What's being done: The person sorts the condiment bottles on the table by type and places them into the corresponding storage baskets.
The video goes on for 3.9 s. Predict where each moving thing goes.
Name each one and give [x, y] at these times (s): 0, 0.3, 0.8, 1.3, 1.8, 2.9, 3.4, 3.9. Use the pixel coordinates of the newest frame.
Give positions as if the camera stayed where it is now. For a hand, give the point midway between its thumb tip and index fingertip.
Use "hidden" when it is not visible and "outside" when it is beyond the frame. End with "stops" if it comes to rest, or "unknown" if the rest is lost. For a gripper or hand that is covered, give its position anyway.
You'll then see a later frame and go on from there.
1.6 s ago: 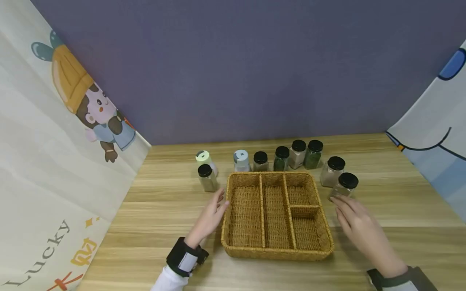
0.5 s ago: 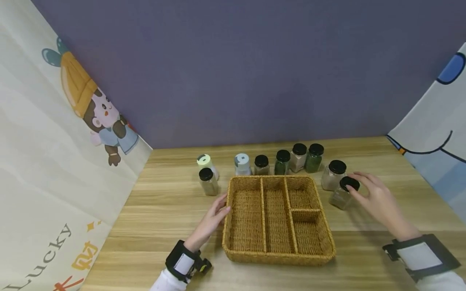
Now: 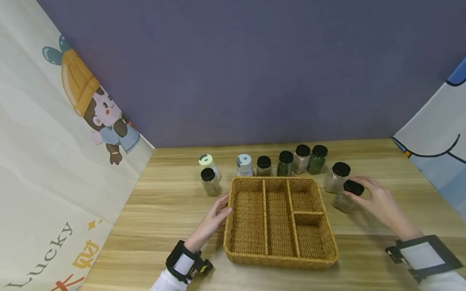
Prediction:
black-lidded jar of brown spice: [348, 196] [348, 196] [349, 196] [348, 195] [347, 192] [328, 175] [311, 172] [298, 173]
right hand: [351, 187] [350, 188] [351, 188] [350, 187] [350, 184] [331, 168] [311, 166] [297, 167]

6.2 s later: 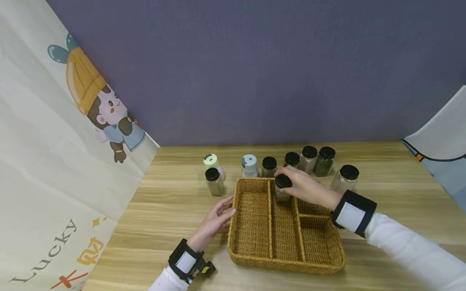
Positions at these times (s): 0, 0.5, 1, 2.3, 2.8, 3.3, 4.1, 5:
right hand: [281, 184] [280, 186] [279, 187] [281, 185] [291, 175] [313, 166] [338, 162] [348, 168]

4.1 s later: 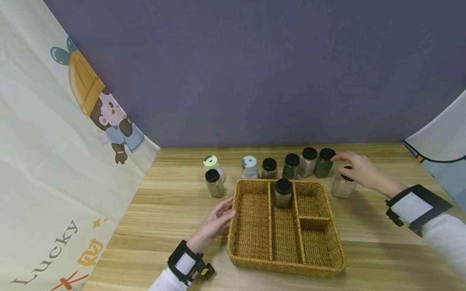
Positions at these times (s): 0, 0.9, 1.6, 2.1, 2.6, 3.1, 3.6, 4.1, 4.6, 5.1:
black-lidded jar of pale powder: [344, 184] [344, 184] [345, 182] [345, 182] [346, 183] [345, 183] [345, 184] [345, 179] [343, 175] [338, 174]
right hand: [338, 164] [348, 170] [347, 173] [347, 173] [346, 173] [346, 174] [347, 172] [347, 167] [345, 163] [340, 163]

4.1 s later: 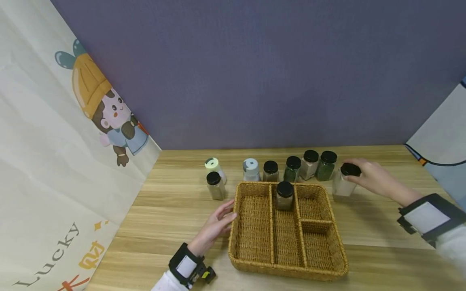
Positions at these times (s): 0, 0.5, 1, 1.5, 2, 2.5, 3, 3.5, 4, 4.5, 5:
black-lidded jar of pale powder: [346, 179] [345, 176] [341, 174] [336, 174] [329, 176] [321, 181] [317, 183] [315, 186] [314, 189] [313, 192] [312, 193]
right hand: [348, 170] [346, 166] [341, 165] [337, 164] [328, 166] [321, 172] [316, 176] [314, 178] [314, 182] [312, 184] [312, 186]

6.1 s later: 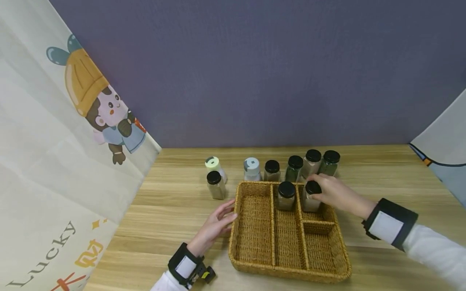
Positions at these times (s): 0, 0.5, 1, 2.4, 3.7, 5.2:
right hand: [312, 190] [311, 190] [310, 190] [326, 162] [330, 154] [329, 156]

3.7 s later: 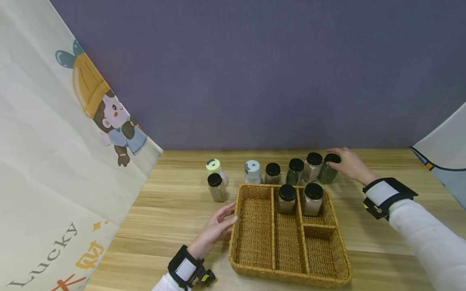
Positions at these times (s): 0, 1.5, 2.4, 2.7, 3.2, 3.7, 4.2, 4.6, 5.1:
black-lidded jar of green herbs: [329, 168] [328, 169] [332, 168] [335, 170] [342, 169] [345, 174] [346, 179] [344, 183] [344, 189]
right hand: [331, 157] [330, 159] [334, 158] [338, 159] [345, 159] [348, 162] [347, 166] [346, 172] [346, 178]

